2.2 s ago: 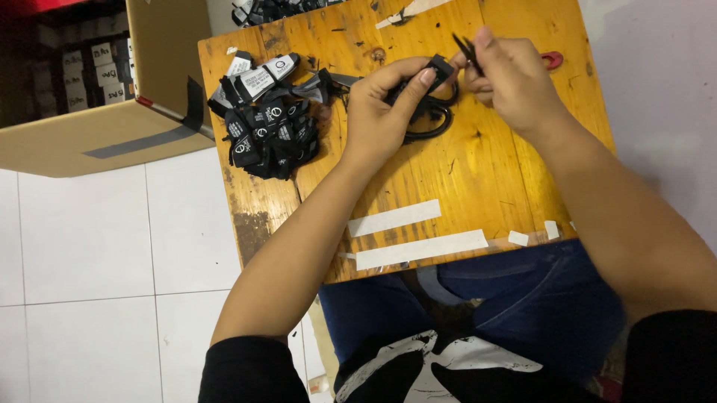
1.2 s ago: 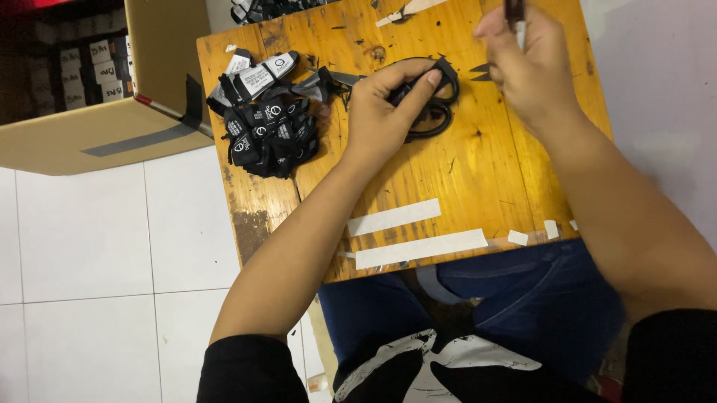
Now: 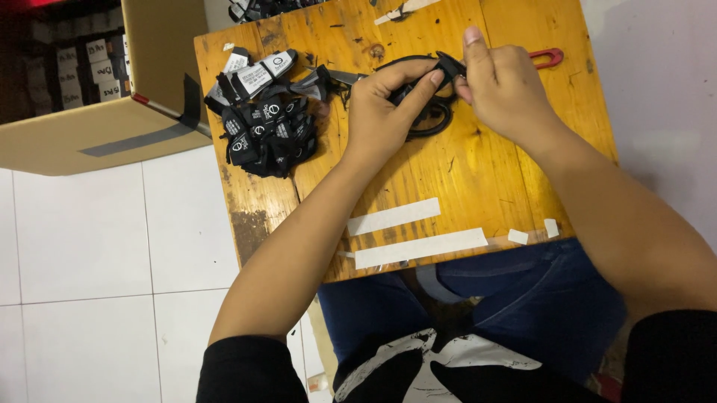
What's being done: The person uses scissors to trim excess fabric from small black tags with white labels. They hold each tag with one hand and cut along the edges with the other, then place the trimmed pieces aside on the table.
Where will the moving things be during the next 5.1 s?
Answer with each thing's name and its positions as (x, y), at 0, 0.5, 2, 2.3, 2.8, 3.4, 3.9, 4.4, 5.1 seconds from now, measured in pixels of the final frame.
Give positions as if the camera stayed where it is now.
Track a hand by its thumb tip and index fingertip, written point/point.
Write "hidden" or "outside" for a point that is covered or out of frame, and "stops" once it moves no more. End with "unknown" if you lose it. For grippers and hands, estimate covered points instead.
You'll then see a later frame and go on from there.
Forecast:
bunch of black fabric tags: (436, 76) (437, 77) (426, 78) (439, 84) (432, 83) (434, 84) (433, 85) (433, 97) (426, 85)
small thread snips with black blades: (467, 73) (468, 72) (483, 81) (496, 64) (496, 70) (498, 65) stops
left hand: (437, 79)/(443, 67) (440, 79)/(443, 67) (417, 63)/(417, 41) (429, 77)/(432, 61) (424, 75)/(425, 71) (428, 77)/(424, 72) (430, 75)/(429, 75) (430, 79)/(437, 89) (437, 71)/(443, 79)
right hand: (468, 32)/(476, 108) (468, 31)/(476, 111) (437, 78)/(436, 73) (448, 63)/(448, 62) (444, 77)/(442, 60) (452, 68)/(444, 69) (443, 75)/(449, 69) (446, 73)/(449, 72) (472, 54)/(455, 47)

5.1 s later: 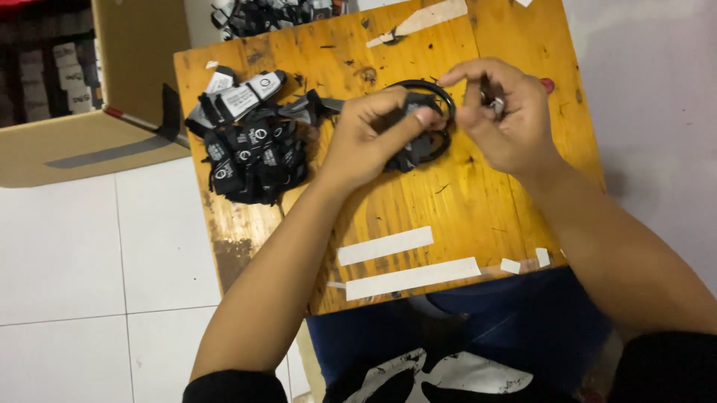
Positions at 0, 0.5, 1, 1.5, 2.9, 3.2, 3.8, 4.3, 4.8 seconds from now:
bunch of black fabric tags: (417, 125) (396, 99) (394, 108) (396, 92) (393, 96) stops
small thread snips with black blades: (493, 103) (438, 99) (447, 90) (432, 86) (429, 80) stops
left hand: (428, 113)/(434, 120) (403, 94)/(411, 84) (400, 99)/(411, 94) (405, 87)/(412, 88) (404, 84)/(413, 88) (404, 85)/(414, 89) stops
right hand: (463, 93)/(447, 84) (437, 92)/(429, 113) (447, 57)/(470, 107) (440, 53)/(456, 110) (433, 46)/(463, 100) stops

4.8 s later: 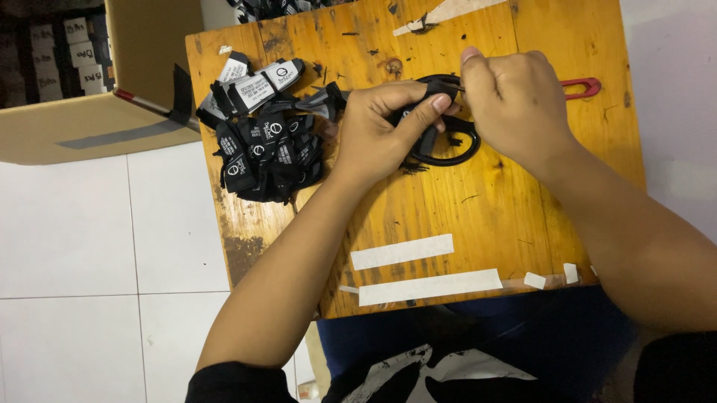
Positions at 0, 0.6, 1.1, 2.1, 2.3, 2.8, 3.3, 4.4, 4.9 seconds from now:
bunch of black fabric tags: (431, 111) (431, 113) (433, 114) (435, 115) (434, 116) (433, 116) (435, 115) (417, 95) (416, 96)
small thread snips with black blades: (463, 90) (463, 91) (463, 92) (465, 93) (464, 93) (463, 94) (464, 93) (487, 100) (483, 112)
left hand: (447, 100)/(453, 107) (447, 103)/(455, 107) (449, 104)/(456, 110) (454, 107)/(456, 121) (454, 108)/(455, 124) (454, 106)/(448, 131) (453, 107)/(450, 129) (412, 68)/(435, 84) (408, 68)/(436, 73)
right hand: (469, 54)/(500, 117) (468, 57)/(501, 117) (468, 58)/(501, 118) (470, 64)/(509, 113) (469, 64)/(508, 115) (468, 61)/(507, 116) (468, 61)/(505, 114) (417, 119)/(432, 101) (419, 112)/(426, 99)

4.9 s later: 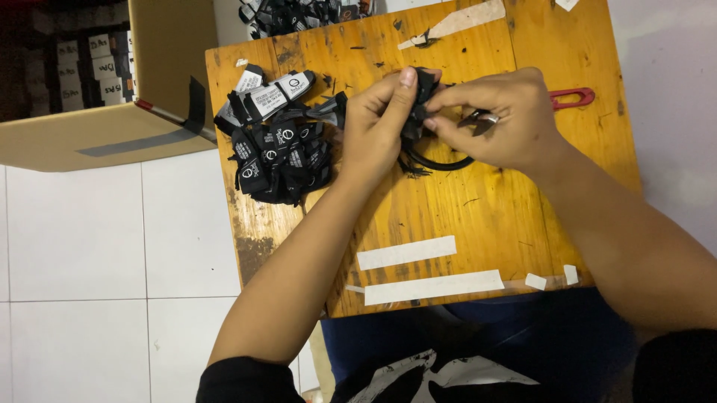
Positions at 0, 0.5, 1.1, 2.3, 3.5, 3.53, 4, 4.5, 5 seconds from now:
small thread snips with black blades: (483, 118) (491, 102) (487, 99) (491, 92) (506, 77) stops
left hand: (413, 77)/(439, 82) (417, 87)/(440, 67) (425, 105)/(442, 73) (420, 80)/(432, 73) (445, 101)/(451, 91) (445, 101)/(452, 91) (444, 99)/(450, 91) (437, 91)/(442, 80) (433, 91)/(439, 73)
right hand: (424, 118)/(429, 106) (431, 106)/(434, 94) (430, 103)/(434, 98) (440, 95)/(442, 96) (449, 80)/(450, 84) (449, 81)/(449, 84) (457, 69)/(449, 77) (447, 80)/(455, 82) (452, 75)/(454, 82)

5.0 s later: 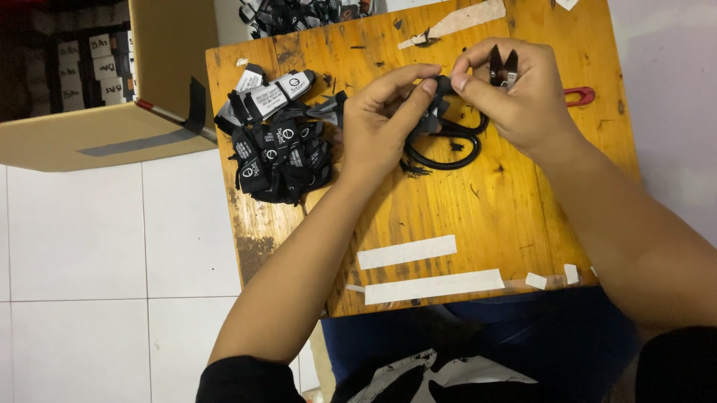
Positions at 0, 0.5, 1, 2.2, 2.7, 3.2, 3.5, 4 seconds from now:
small thread snips with black blades: (503, 73) (490, 70) (467, 81) (464, 87) stops
left hand: (433, 90)/(439, 72) (440, 95)/(435, 84) (431, 85)/(426, 81) (435, 88)/(433, 90) stops
right hand: (452, 75)/(454, 81) (500, 45)/(457, 83) (477, 48)/(474, 115) (469, 57)/(481, 116) (468, 58)/(488, 114) stops

